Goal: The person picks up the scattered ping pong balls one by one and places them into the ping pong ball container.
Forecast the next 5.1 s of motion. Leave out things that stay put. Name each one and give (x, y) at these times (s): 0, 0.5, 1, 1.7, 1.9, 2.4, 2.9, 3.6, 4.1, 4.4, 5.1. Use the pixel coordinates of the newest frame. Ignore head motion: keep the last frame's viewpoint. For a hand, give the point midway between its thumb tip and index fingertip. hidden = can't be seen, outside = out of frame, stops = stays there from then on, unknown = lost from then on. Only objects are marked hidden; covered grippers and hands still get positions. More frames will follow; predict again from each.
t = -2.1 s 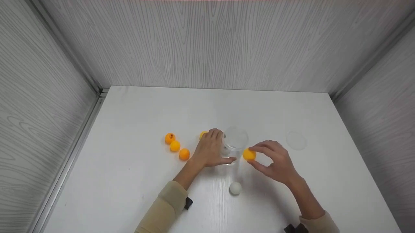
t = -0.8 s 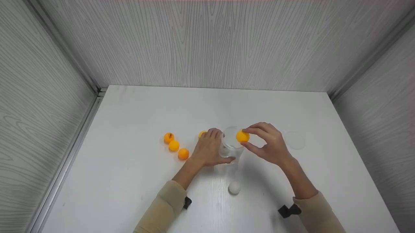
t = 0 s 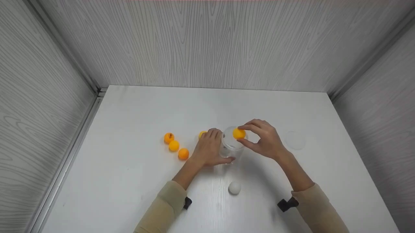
orange ping pong ball: (239, 134) (238, 135) (232, 155) stops
right hand: (236, 131) (235, 133) (236, 133) (237, 133) (237, 134) (238, 138) (239, 145) (239, 155) (238, 163) (236, 167) (233, 174)

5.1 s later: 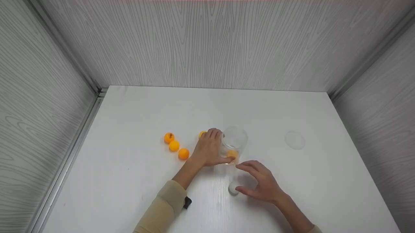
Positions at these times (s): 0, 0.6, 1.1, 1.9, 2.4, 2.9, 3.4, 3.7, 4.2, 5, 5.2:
white ping pong ball: (234, 188) (234, 188) (234, 187) (234, 186) (234, 185) (235, 184) (238, 179) (240, 176) (243, 172) (245, 169) (246, 167)
right hand: (233, 174) (231, 177) (231, 180) (231, 183) (231, 183) (232, 181) (236, 177) (238, 174) (239, 170) (242, 166) (244, 165)

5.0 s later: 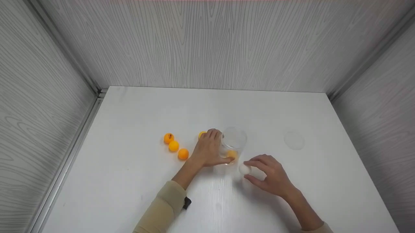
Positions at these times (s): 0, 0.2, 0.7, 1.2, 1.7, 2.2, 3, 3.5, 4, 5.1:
white ping pong ball: (244, 169) (246, 168) (248, 162) (250, 154) (249, 147) (249, 142) (243, 137) (240, 134) (238, 133) (230, 147)
right hand: (242, 167) (243, 166) (245, 160) (247, 151) (246, 145) (246, 140) (240, 135) (237, 132) (234, 132) (233, 133)

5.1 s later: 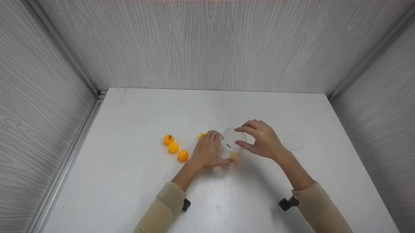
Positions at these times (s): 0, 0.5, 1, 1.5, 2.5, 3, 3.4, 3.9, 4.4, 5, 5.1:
left hand: (225, 145) (225, 145) (225, 145) (225, 145) (224, 145) (224, 145) (224, 145) (217, 145) (211, 147) stops

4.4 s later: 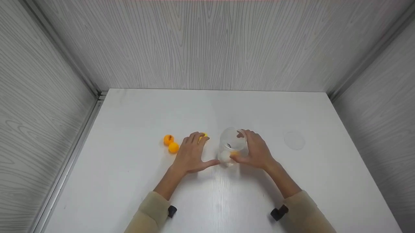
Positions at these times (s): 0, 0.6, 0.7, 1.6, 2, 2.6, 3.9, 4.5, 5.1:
left hand: (212, 146) (210, 147) (209, 147) (206, 147) (201, 147) (198, 140) (203, 132) (204, 133) (206, 134)

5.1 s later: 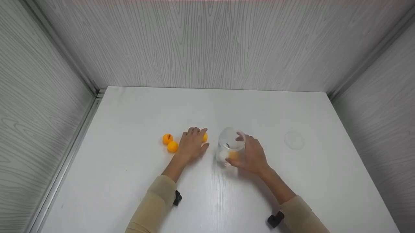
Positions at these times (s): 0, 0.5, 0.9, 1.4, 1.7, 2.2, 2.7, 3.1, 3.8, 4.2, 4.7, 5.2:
orange ping pong ball: (203, 137) (203, 137) (203, 137) (204, 137) (208, 137) (210, 137) (213, 136) (213, 134) (225, 131) (229, 132) (232, 133) (234, 133)
left hand: (205, 133) (202, 134) (202, 133) (204, 133) (207, 134) (209, 134) (213, 133) (214, 130) (226, 128) (230, 129) (232, 131) (234, 130)

